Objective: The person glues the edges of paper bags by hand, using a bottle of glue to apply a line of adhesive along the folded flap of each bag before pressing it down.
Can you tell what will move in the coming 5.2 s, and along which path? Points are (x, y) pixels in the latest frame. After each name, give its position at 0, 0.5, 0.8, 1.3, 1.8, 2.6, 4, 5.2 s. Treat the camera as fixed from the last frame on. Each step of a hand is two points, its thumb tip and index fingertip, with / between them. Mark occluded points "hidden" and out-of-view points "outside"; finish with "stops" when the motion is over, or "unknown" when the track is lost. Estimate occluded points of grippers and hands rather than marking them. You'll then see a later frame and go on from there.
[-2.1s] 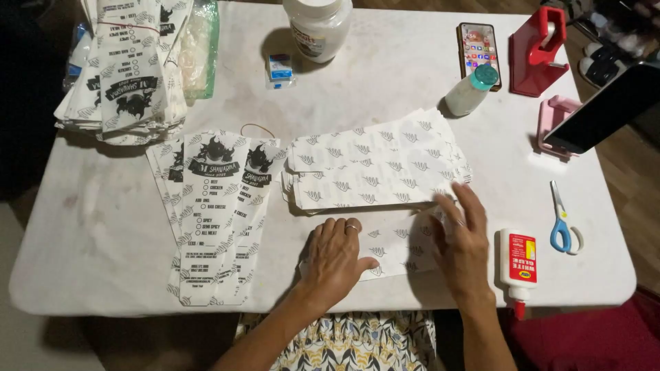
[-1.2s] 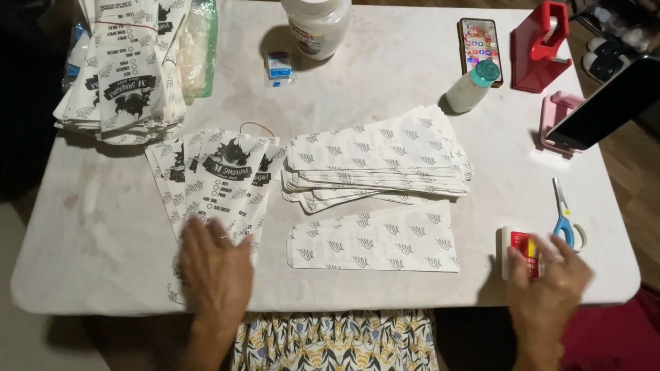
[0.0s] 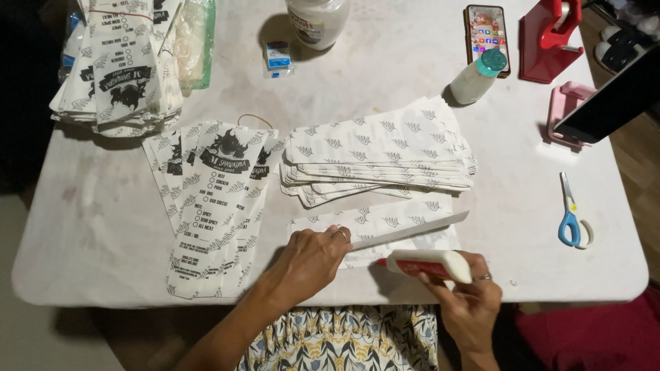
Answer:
white glue bottle with red label: (428, 265) (533, 265) (522, 264) (554, 273) (507, 263) (346, 265) (525, 255) (525, 255)
printed paper bag: (375, 233) (377, 230) (377, 231) (375, 231) (377, 231) (378, 225) (377, 258) (232, 199)
left hand: (340, 244)/(340, 245) (343, 244)/(340, 249) (346, 243)/(338, 250) (342, 242)/(339, 248) (347, 243)/(340, 251) (343, 226)/(339, 234) (346, 299)/(357, 285) (208, 226)/(209, 238)
right hand: (422, 278)/(440, 256) (530, 267)/(558, 270) (518, 267)/(546, 267) (552, 270)/(575, 278) (507, 264)/(530, 269) (352, 278)/(361, 258) (444, 267)/(458, 230) (469, 255)/(473, 226)

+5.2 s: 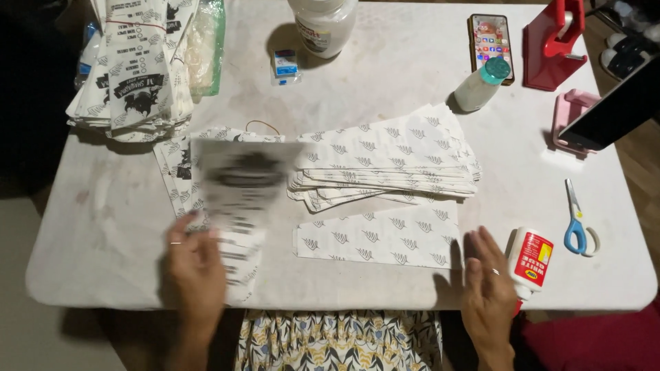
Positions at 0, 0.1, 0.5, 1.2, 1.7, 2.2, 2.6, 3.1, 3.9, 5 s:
white glue bottle with red label: (529, 262) (533, 253) (527, 266) (579, 274) (555, 281) (565, 286) (567, 287) (559, 288) (552, 284) (547, 279)
printed paper bag: (237, 204) (196, 211) (198, 217) stops
printed paper bag: (377, 238) (377, 238) (377, 238) (389, 239) (390, 242) (395, 250) (390, 243) (397, 221) (397, 228) (388, 230)
left hand: (214, 230)/(214, 242) (180, 237)/(159, 224) (347, 266)/(353, 237) (352, 270)/(357, 236) (366, 277)/(362, 247) (376, 315)/(372, 265) (343, 267)/(363, 258) (366, 253)/(356, 253) (368, 267)/(365, 244) (354, 264)/(360, 248)
right hand: (472, 261)/(475, 233) (496, 257)/(510, 239) (527, 267)/(553, 256) (581, 281)/(590, 260) (555, 276)/(567, 272) (564, 286)/(583, 280) (566, 285)/(593, 272) (555, 286)/(584, 274) (553, 282)/(574, 273) (550, 280)/(562, 271)

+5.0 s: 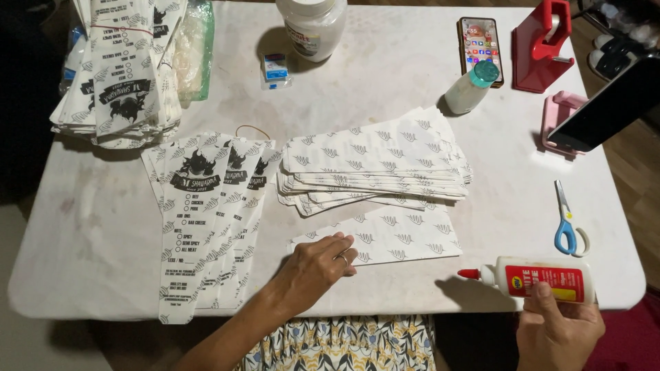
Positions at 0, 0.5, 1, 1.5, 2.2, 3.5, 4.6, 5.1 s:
white glue bottle with red label: (539, 280) (541, 278) (538, 277) (509, 272) (483, 261) (414, 260) (395, 297) (526, 267)
printed paper bag: (377, 237) (377, 236) (377, 236) (375, 233) (374, 234) (375, 228) (375, 238) (374, 264)
left hand: (348, 268)/(354, 252) (336, 252)/(350, 248) (354, 247)/(348, 243) (347, 239)/(346, 231) (348, 240)/(345, 234) (348, 232)/(344, 235) (353, 282)/(363, 254) (359, 315)/(359, 281)
right hand: (542, 281)/(554, 272) (542, 279)/(555, 271) (533, 276)/(561, 278) (501, 273)/(537, 273) (483, 267)/(508, 261) (417, 268)/(427, 262) (403, 290)/(383, 254) (526, 255)/(522, 259)

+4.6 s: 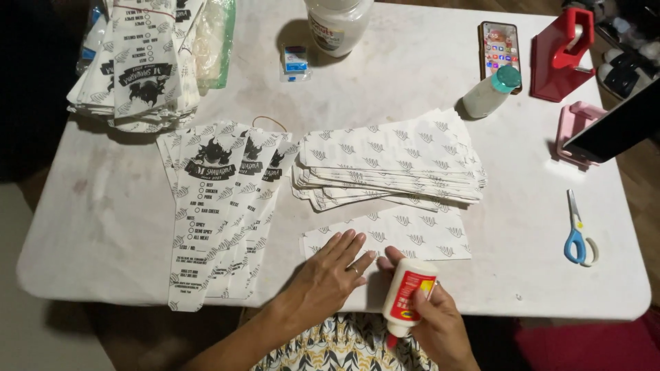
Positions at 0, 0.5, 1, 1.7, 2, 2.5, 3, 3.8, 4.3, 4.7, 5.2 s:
white glue bottle with red label: (408, 296) (536, 274) (536, 248) (536, 248) (536, 248) (536, 248) (539, 264) (514, 291) (501, 289) (480, 281) (554, 293)
printed paper bag: (386, 237) (383, 262) (313, 217) (204, 207) stops
printed paper bag: hidden hidden hidden (390, 167) (395, 183) (389, 246) (395, 245) (394, 239) stops
left hand: (361, 280)/(372, 252) (366, 313)/(368, 279) (276, 251)/(276, 258) (251, 238)/(240, 223) (311, 239)/(307, 229) (358, 268)/(375, 253) (348, 274)/(372, 253) (379, 258)/(368, 255) (378, 254)/(365, 254) (375, 244)/(369, 239) (375, 245)/(369, 239)
right hand: (414, 290)/(394, 253) (535, 262)/(531, 265) (432, 201)/(434, 173) (428, 195)/(417, 183) (432, 208)/(431, 193) (469, 262)/(465, 241) (531, 264)/(552, 257) (503, 294)/(538, 296) (491, 291)/(524, 290) (473, 289)/(499, 279) (544, 288)/(577, 301)

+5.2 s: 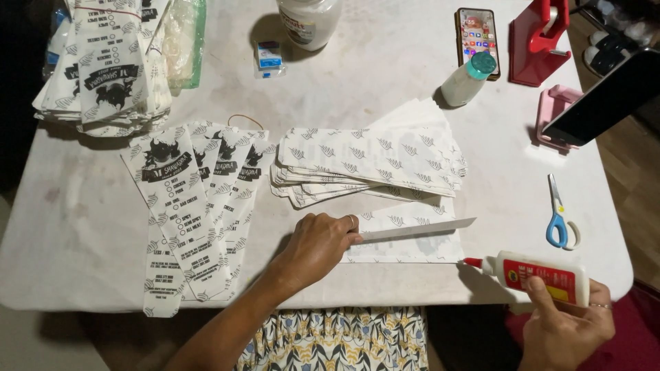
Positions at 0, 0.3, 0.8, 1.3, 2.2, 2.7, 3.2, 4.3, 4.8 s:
white glue bottle with red label: (537, 277) (518, 273) (430, 263) (395, 260) (505, 251) (504, 257) stops
printed paper bag: (382, 232) (382, 231) (380, 226) (375, 227) (379, 239) (378, 239) (370, 277) (201, 212) (201, 212)
printed paper bag: hidden hidden hidden hidden hidden hidden (366, 158) (366, 227) (371, 238)
left hand: (359, 238)/(353, 233) (360, 237)/(351, 232) (354, 230)/(351, 234) (352, 222)/(350, 229) (353, 280)/(369, 250) (364, 309)/(365, 252) (357, 301)/(355, 299) (351, 261)/(359, 238) (356, 266)/(362, 247)
right hand: (528, 272)/(561, 284) (512, 272)/(543, 275) (430, 271)/(450, 261) (398, 269)/(417, 262) (510, 247)/(535, 219) (401, 296)/(437, 244) (426, 195)/(426, 165) (403, 244)/(407, 234) (492, 264)/(533, 251)

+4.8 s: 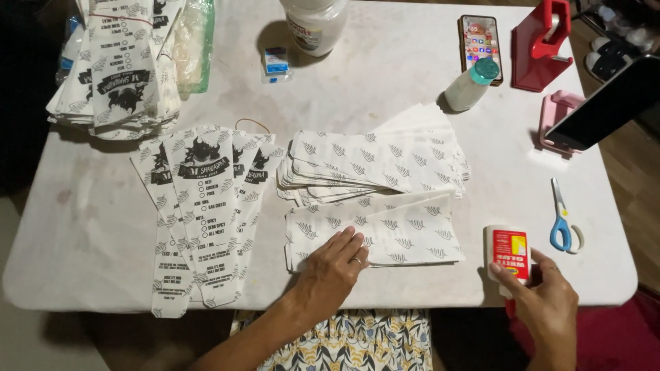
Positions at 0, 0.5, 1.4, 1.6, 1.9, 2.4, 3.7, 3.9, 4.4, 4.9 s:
white glue bottle with red label: (507, 260) (551, 277) (494, 272) (542, 279) (524, 271) (482, 264) (503, 250) stops
left hand: (361, 268)/(367, 249) (361, 272)/(365, 252) (358, 243)/(355, 238) (358, 239)/(354, 237) (358, 239)/(355, 239) (359, 238)/(353, 238) (362, 279)/(374, 256) (366, 267)/(369, 251) (368, 253)/(356, 225) (358, 236)/(351, 236)
right hand: (496, 265)/(537, 253) (528, 279)/(539, 275) (481, 272)/(502, 271) (527, 270)/(543, 275) (511, 265)/(533, 262) (471, 267)/(486, 260) (512, 250)/(532, 236) (418, 278)/(436, 244) (421, 285)/(462, 248) (433, 279)/(462, 245)

